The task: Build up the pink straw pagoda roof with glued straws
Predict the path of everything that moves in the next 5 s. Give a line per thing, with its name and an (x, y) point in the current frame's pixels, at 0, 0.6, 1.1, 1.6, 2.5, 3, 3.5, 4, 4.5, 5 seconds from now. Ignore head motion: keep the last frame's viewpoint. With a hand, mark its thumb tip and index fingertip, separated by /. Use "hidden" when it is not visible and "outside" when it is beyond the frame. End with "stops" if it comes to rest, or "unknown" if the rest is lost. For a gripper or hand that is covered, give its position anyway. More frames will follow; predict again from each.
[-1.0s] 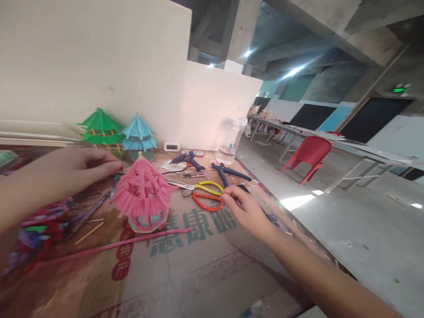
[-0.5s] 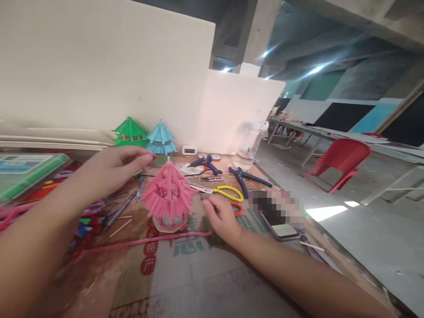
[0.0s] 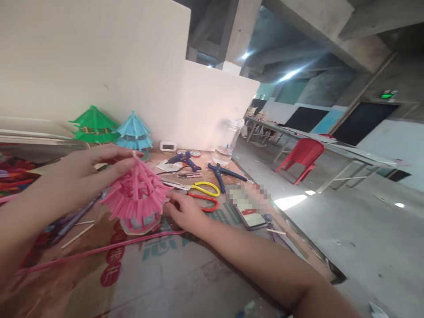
right hand: (167, 204)/(160, 202) (161, 208)/(160, 214) (164, 210)/(163, 216) (164, 212)/(165, 218) (165, 212)/(163, 218) (166, 213)/(163, 219) (166, 214)/(164, 221) (164, 212)/(162, 218) (167, 216)/(167, 224) (168, 215)/(165, 224)

